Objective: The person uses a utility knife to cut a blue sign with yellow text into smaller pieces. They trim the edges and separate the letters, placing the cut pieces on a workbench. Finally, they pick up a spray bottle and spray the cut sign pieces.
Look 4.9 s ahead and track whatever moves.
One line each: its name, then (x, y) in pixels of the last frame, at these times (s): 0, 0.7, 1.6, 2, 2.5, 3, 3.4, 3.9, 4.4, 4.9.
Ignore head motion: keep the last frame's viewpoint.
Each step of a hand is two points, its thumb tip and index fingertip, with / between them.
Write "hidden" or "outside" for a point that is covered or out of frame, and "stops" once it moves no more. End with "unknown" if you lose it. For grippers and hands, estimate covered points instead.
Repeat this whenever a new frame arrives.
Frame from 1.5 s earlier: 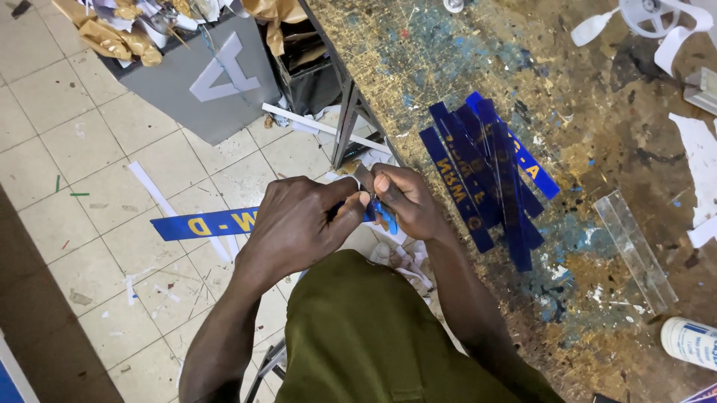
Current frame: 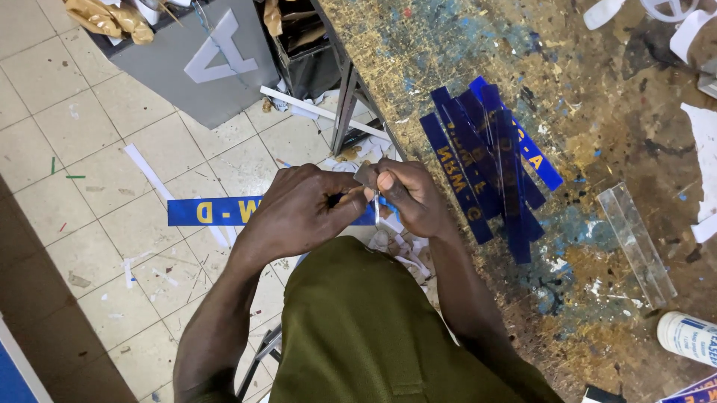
blue sign strip with yellow text NRW - D: (269, 210) (278, 212) (287, 208) (289, 206) (278, 185) (287, 178) (244, 197) (216, 190) (263, 173) (272, 166)
blue utility knife: (380, 197) (381, 207) (388, 207) (387, 210) (421, 234) (379, 206) (346, 175) (324, 167) (341, 177) (327, 169)
left hand: (360, 195)/(340, 216) (350, 192)/(345, 215) (359, 190)/(363, 208) (355, 180)/(352, 203) (345, 133)/(335, 166) (337, 145)/(325, 143) (323, 168)/(312, 159) (277, 151)/(262, 151) (292, 136)/(290, 141) (277, 123)/(292, 155)
right hand: (386, 169)/(385, 202) (381, 181)/(379, 214) (392, 178)/(384, 211) (388, 186)/(383, 215) (395, 231)/(388, 223) (360, 172)/(357, 174) (313, 147)/(326, 141) (297, 134)/(310, 155) (313, 148)/(306, 122) (298, 142)/(301, 129)

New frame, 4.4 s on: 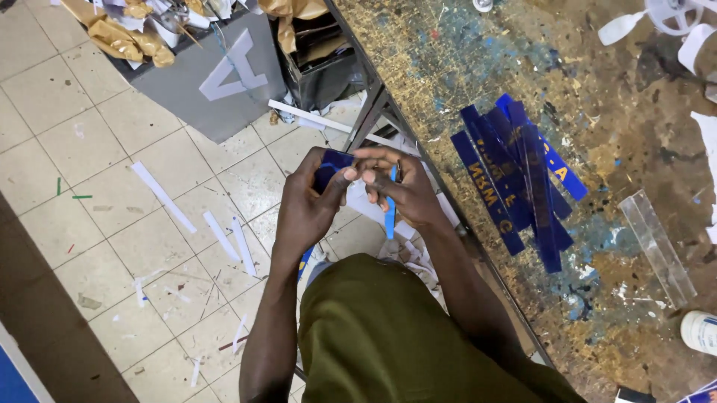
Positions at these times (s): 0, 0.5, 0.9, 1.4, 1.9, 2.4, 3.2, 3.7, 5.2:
blue sign strip with yellow text NRW - D: (320, 201) (337, 198) (331, 209) (338, 210) (307, 220) (321, 220) (455, 221) (532, 223) (501, 148)
blue utility knife: (392, 201) (386, 197) (372, 200) (376, 199) (376, 208) (380, 240) (523, 263) (569, 282) (510, 234)
left hand: (352, 167)/(348, 171) (347, 159)/(356, 186) (338, 160)/(345, 197) (343, 158)/(357, 198) (301, 152)/(321, 197) (262, 146)/(289, 185) (333, 148)/(348, 150) (456, 172)/(446, 120) (415, 145)/(422, 143)
right hand: (365, 175)/(355, 150) (358, 173)/(359, 160) (353, 171)/(347, 171) (357, 164)/(354, 181) (360, 168)/(350, 171) (354, 242)/(351, 243) (496, 256)/(491, 259) (556, 256)/(545, 262) (500, 211)/(505, 205)

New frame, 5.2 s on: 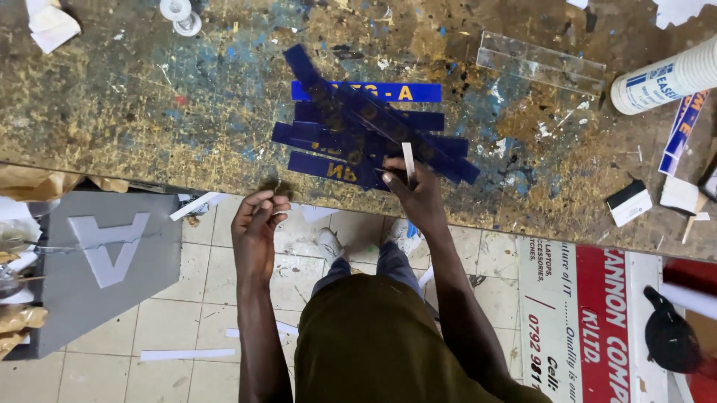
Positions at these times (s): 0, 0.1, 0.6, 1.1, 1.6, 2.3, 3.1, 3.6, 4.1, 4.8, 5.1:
blue sign strip with yellow text NRW - D: (341, 116) (339, 115) (327, 125) stops
blue utility knife: (411, 185) (414, 185) (376, 199) (365, 219) (413, 225) (552, 244) (589, 211) (600, 210) (624, 208) (635, 201) (635, 201)
white spray bottle with blue trigger: (667, 81) (667, 81) (667, 81) (667, 81) (667, 81) (667, 81) (667, 81) (667, 81) (680, 70) (669, 156) (638, 163)
left hand: (267, 203)/(271, 193) (283, 201)/(288, 191) (380, 206)/(366, 193) (295, 188)/(291, 180) (374, 217)/(371, 236) (581, 241)/(585, 207) (636, 223)/(627, 200) (668, 185)/(669, 173) outside/(665, 57) (678, 194)/(653, 139) (676, 199)/(634, 153)
right hand: (386, 176)/(386, 164) (389, 183)/(391, 168) (363, 214)/(364, 171) (352, 227)/(349, 187) (412, 235)/(415, 206) (573, 240)/(593, 212) (619, 197)/(636, 183) (657, 193)/(661, 175) (673, 180)/(670, 161) (703, 180)/outside (675, 128)/(699, 106)

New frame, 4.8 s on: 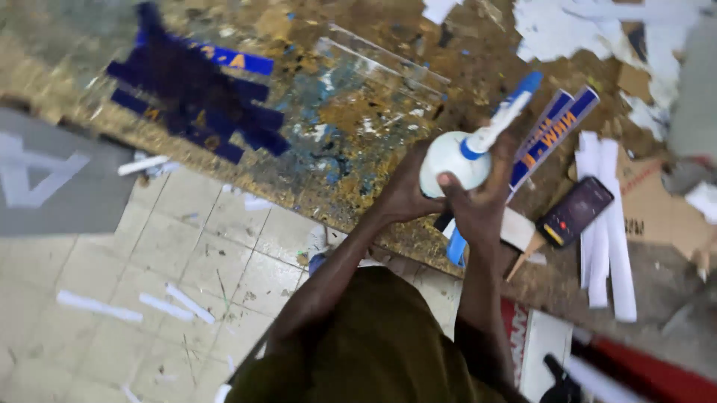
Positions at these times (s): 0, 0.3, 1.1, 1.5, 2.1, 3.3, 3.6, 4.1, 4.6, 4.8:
white spray bottle with blue trigger: (457, 163) (429, 165) (410, 175) (389, 159) (340, 131) (403, 171) (413, 172) (398, 149) (338, 117) (330, 113)
left hand: (458, 204)/(445, 143) (432, 198)/(420, 151) (413, 183)/(403, 137) (390, 156)/(381, 114) (333, 118)/(320, 83) (402, 164)/(408, 123) (410, 173)/(427, 132) (393, 143)/(407, 111) (337, 88)/(327, 62) (331, 85)/(321, 58)
right hand: (439, 176)/(491, 134) (437, 124)/(472, 111) (411, 84)/(426, 116) (409, 86)/(409, 102) (347, 46)/(347, 68) (437, 106)/(438, 122) (448, 102)/(444, 118) (432, 87)/(430, 101) (347, 37)/(352, 52) (341, 36)/(344, 52)

